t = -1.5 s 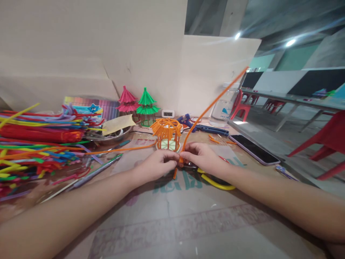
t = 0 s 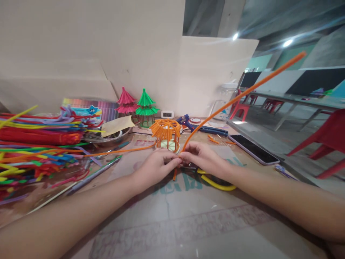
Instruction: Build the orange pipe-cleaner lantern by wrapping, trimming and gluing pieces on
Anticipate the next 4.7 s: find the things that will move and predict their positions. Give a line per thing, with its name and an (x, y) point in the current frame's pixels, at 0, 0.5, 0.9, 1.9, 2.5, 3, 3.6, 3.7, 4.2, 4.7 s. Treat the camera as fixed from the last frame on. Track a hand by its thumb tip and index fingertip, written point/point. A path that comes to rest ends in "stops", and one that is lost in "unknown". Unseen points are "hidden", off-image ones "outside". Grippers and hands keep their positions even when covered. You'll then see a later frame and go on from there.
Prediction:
long orange pipe cleaner: (221, 109) (219, 105) (231, 91) (206, 103) (213, 109) (206, 105) (210, 104) (206, 106) (208, 105) (175, 112)
scissors with yellow and red handles: (204, 175) (203, 171) (209, 164) (211, 157) stops
short orange pipe-cleaner piece: (179, 157) (177, 153) (175, 149) (175, 151) (175, 151) stops
left hand: (182, 160)/(180, 170) (181, 157)/(181, 166) (177, 154)/(177, 162) (177, 156)/(179, 162) (178, 157)/(179, 162) (178, 157)/(179, 162) (177, 157)/(180, 162) (178, 157)/(180, 162) (178, 157)/(180, 163) (179, 159)/(178, 166)
right hand: (179, 154)/(182, 158) (211, 174)/(195, 165) (208, 171)/(199, 164) (210, 168)/(201, 157) (209, 169)/(202, 158) (208, 170)/(200, 158) (215, 166)/(202, 160) (214, 167)/(201, 159) (209, 167)/(201, 159) (206, 167)/(202, 161)

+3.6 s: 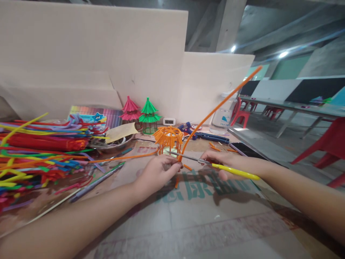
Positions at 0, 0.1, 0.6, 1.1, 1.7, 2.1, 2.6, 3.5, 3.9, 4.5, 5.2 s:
long orange pipe cleaner: (211, 114) (208, 115) (210, 114) (178, 120) (178, 120) (194, 144) (193, 126) (197, 132) (196, 128) (195, 133) (188, 132)
scissors with yellow and red handles: (213, 165) (213, 165) (213, 165) (212, 164) (199, 177) (201, 182) stops
right hand: (218, 174)/(204, 168) (217, 175)/(204, 167) (212, 174)/(203, 166) (209, 175)/(204, 169) (202, 183)/(189, 170) (206, 147)/(204, 146) (206, 140)/(205, 140) (183, 152)/(185, 153) (180, 156)/(184, 159) stops

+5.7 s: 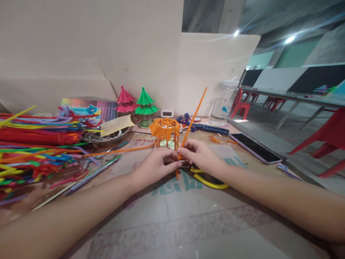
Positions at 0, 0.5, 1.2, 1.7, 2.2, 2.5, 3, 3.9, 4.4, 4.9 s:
long orange pipe cleaner: (192, 121) (195, 119) (197, 124) (197, 119) (199, 120) (201, 117) (193, 123) (202, 113) (180, 118) (191, 120)
scissors with yellow and red handles: (198, 173) (198, 173) (198, 173) (198, 173) (198, 173) (198, 173) (198, 173) (210, 157) (219, 149) (214, 155)
short orange pipe-cleaner piece: (180, 157) (179, 155) (179, 152) (179, 157) (179, 155) (178, 154) (177, 153) (177, 153) (173, 148) (175, 150)
left hand: (183, 164)/(182, 167) (181, 162)/(182, 165) (179, 157)/(180, 164) (175, 161)/(179, 164) (179, 155)/(178, 166) (181, 160)/(182, 165) (180, 157)/(180, 167) (180, 157)/(177, 167) (176, 152)/(175, 163) (179, 156)/(179, 164)
right hand: (177, 150)/(183, 154) (175, 154)/(181, 156) (180, 147)/(182, 158) (179, 149)/(182, 154) (179, 150)/(184, 155) (176, 153)/(182, 160) (180, 158)/(181, 157) (208, 166)/(199, 155) (217, 158)/(210, 152) (217, 166)/(204, 158)

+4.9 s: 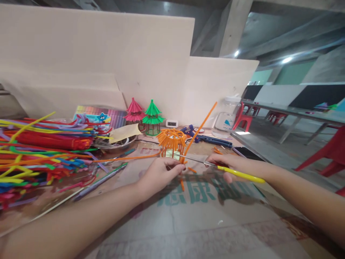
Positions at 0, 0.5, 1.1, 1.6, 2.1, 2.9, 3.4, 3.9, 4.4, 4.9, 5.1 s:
long orange pipe cleaner: (198, 132) (197, 134) (195, 137) (191, 154) (191, 154) (190, 160) (202, 137) (206, 141) (198, 135) (207, 140) (204, 140)
scissors with yellow and red handles: (219, 168) (219, 169) (219, 170) (218, 173) (204, 185) stops
left hand: (185, 166)/(185, 174) (185, 168)/(187, 173) (187, 167)/(185, 175) (188, 171)/(185, 180) (182, 165)/(180, 170) (181, 160)/(179, 172) (186, 166)/(185, 176) (184, 167)/(181, 175) (183, 162)/(182, 171) (186, 168)/(183, 179) (186, 168)/(184, 180)
right hand: (223, 179)/(210, 170) (221, 180)/(210, 174) (221, 180)/(212, 176) (213, 186)/(213, 181) (203, 187)/(196, 179) (195, 159)/(192, 158) (189, 159)/(185, 157) (190, 162)/(183, 159) (192, 161)/(198, 172) (185, 164)/(187, 168) (185, 163)/(187, 166)

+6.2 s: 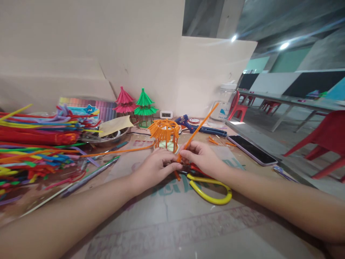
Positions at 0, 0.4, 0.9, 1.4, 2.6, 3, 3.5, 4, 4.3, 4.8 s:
long orange pipe cleaner: (196, 131) (196, 130) (189, 133) (202, 130) (194, 127) (196, 129) (198, 127) (203, 130) (202, 128) (197, 129)
left hand: (182, 166)/(179, 172) (182, 166)/(178, 173) (182, 166)/(178, 174) (182, 166)/(182, 171) (181, 167)/(180, 168) (180, 165)/(178, 169) (182, 166)/(180, 168) (178, 161)/(179, 167) stops
right hand: (179, 152)/(181, 154) (178, 155)/(180, 156) (177, 156)/(174, 154) (178, 155)/(179, 158) (179, 151)/(184, 156) (177, 154)/(181, 158) (178, 153)/(183, 157) (176, 157)/(178, 160) (176, 156)/(179, 160) (176, 153)/(180, 157)

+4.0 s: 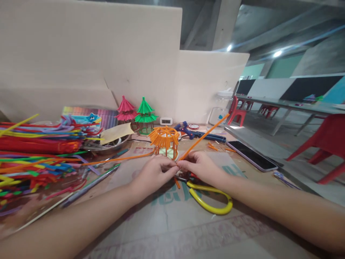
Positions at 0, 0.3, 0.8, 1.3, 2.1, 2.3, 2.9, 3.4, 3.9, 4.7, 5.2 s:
long orange pipe cleaner: (203, 137) (201, 135) (196, 136) (191, 131) (193, 134) (193, 134) (192, 132) (188, 136) (187, 136) (193, 134) (193, 134)

